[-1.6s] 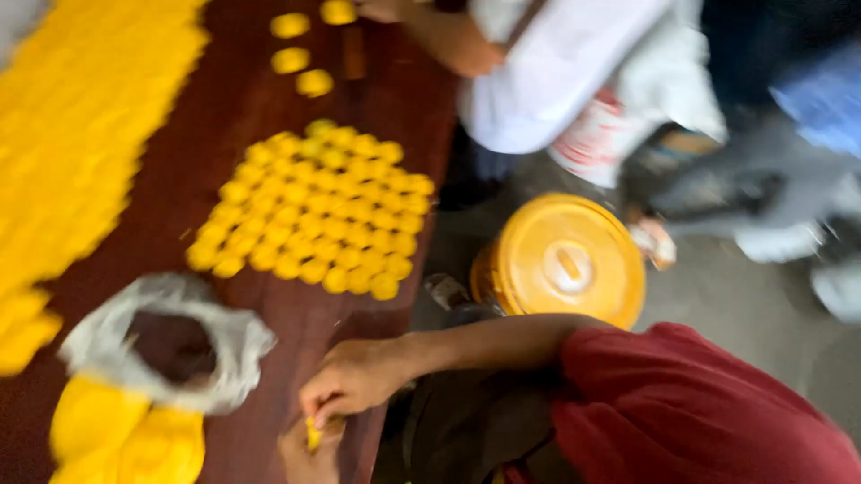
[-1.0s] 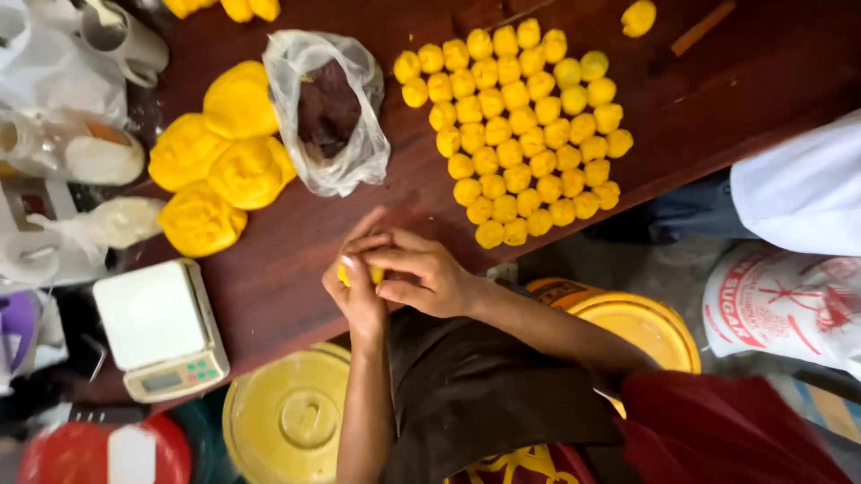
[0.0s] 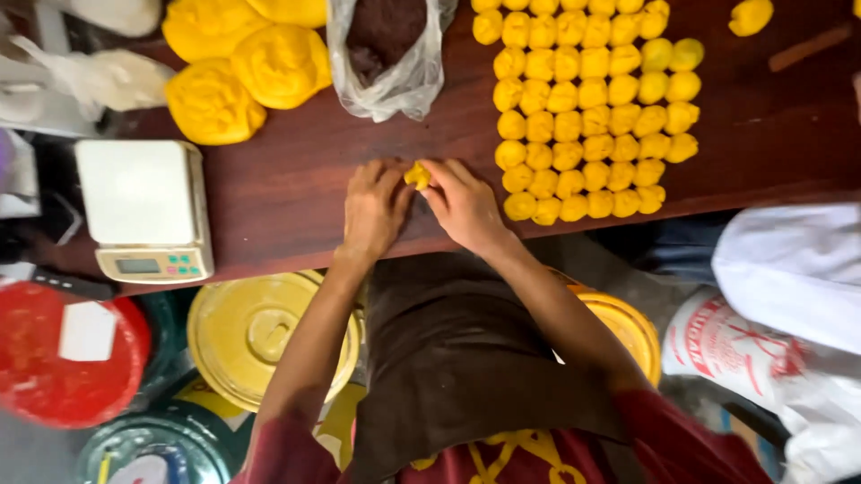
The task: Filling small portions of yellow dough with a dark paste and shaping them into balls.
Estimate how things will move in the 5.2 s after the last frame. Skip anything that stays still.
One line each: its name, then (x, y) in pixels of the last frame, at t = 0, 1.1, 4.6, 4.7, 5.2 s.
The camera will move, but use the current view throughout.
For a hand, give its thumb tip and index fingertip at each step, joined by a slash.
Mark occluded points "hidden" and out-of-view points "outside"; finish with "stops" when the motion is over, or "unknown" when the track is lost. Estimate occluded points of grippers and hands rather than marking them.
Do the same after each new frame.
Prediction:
small yellow dough ball: (418, 176) (480, 51) hidden hidden outside
small yellow dough ball: outside outside hidden hidden (550, 137)
left hand: (411, 186)/(408, 161) (415, 151)/(417, 131) outside/(512, 4) (511, 26)/(541, 33) (510, 160)/(552, 136)
right hand: (429, 189)/(427, 161) (487, 59)/(493, 50) (402, 180)/(413, 175) (410, 202)/(421, 195) (537, 238)/(536, 232)

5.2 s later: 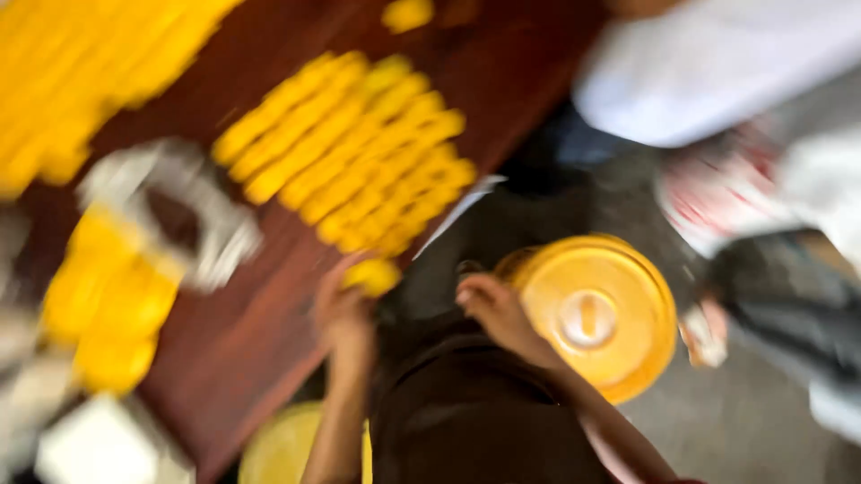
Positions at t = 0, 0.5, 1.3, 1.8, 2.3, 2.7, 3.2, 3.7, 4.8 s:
small yellow dough ball: (370, 277) (286, 382) (230, 405) (259, 403) (218, 395) (208, 361) (262, 319) (167, 288) (175, 347)
left hand: (377, 290)/(387, 251) (287, 389)/(276, 361) (228, 413)/(202, 397) (258, 413)/(234, 399) (223, 405)/(189, 385) (215, 380)/(150, 356) (277, 332)/(264, 321) (196, 294)/(165, 292) (198, 336)/(183, 333)
right hand: (460, 298)/(456, 292) outside (103, 367)/(89, 386) (181, 277)/(147, 332) (199, 344)/(212, 340) (234, 355)/(216, 339) (252, 323)/(251, 311) (268, 277)/(265, 272) (198, 358)/(166, 348)

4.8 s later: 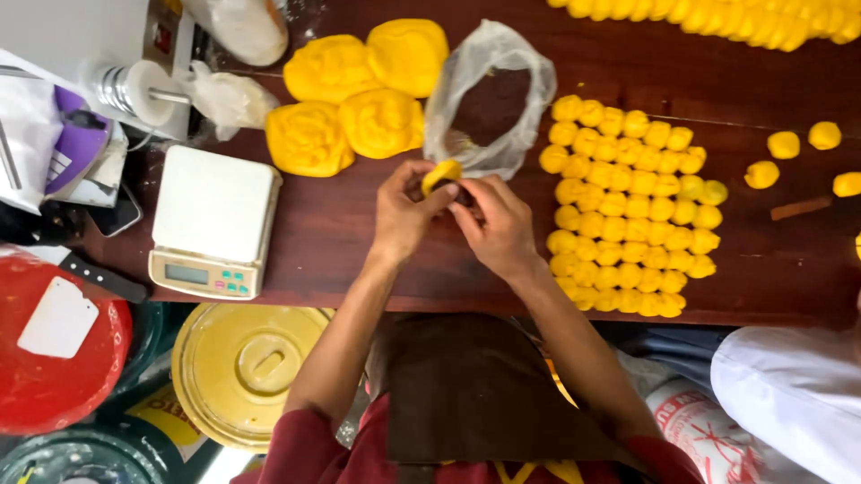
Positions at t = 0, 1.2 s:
small yellow dough ball: (443, 179) (422, 258)
left hand: (452, 189)/(442, 174) (420, 257)/(424, 247)
right hand: (453, 206)/(461, 180) (476, 146)/(492, 135)

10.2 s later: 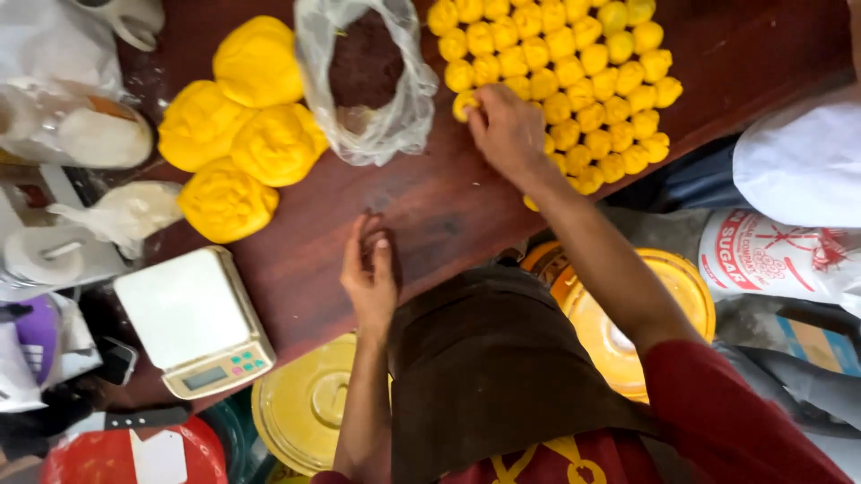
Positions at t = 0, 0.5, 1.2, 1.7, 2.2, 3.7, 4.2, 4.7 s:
small yellow dough ball: (467, 105) (451, 108) (457, 118) (444, 101) stops
small yellow dough ball: hidden outside outside (303, 112) (445, 187) (284, 110) (312, 157) (391, 158)
left hand: (381, 241)/(365, 216) (431, 147)/(429, 120) outside (323, 133)/(315, 87) (450, 186)/(445, 173) (298, 108)/(311, 95) (292, 154)/(319, 139) (406, 151)/(398, 138)
right hand: (469, 107)/(476, 99) (458, 108)/(464, 102) (450, 105)/(454, 79) (404, 127)/(405, 102) (446, 180)/(446, 165) (371, 54)/(407, 66) (395, 72)/(414, 81) (410, 162)/(408, 151)

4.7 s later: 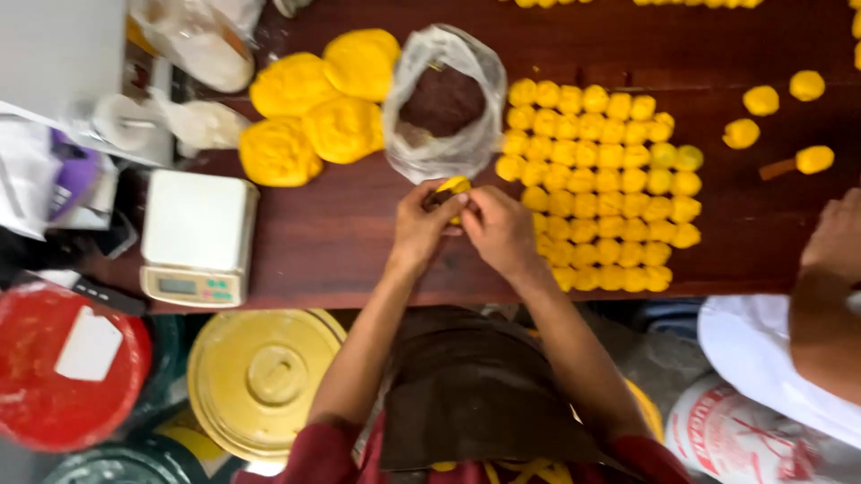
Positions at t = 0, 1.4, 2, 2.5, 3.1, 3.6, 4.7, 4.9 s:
small yellow dough ball: (453, 196) (471, 217) (459, 228) (442, 257) (453, 280) (445, 266) (452, 242) (450, 241)
left hand: (462, 196)/(458, 184) (469, 229)/(457, 200) (453, 264)/(439, 205) (454, 262)/(462, 232) (461, 263)/(475, 235) (467, 273)/(469, 263) (456, 273)/(452, 210) (441, 259)/(453, 231)
right hand: (463, 206)/(466, 197) (478, 212)/(468, 201) (463, 228)/(459, 209) (473, 248)/(465, 234) (477, 275)/(466, 264) (453, 270)/(456, 262) (473, 252)/(472, 237) (467, 255)/(467, 233)

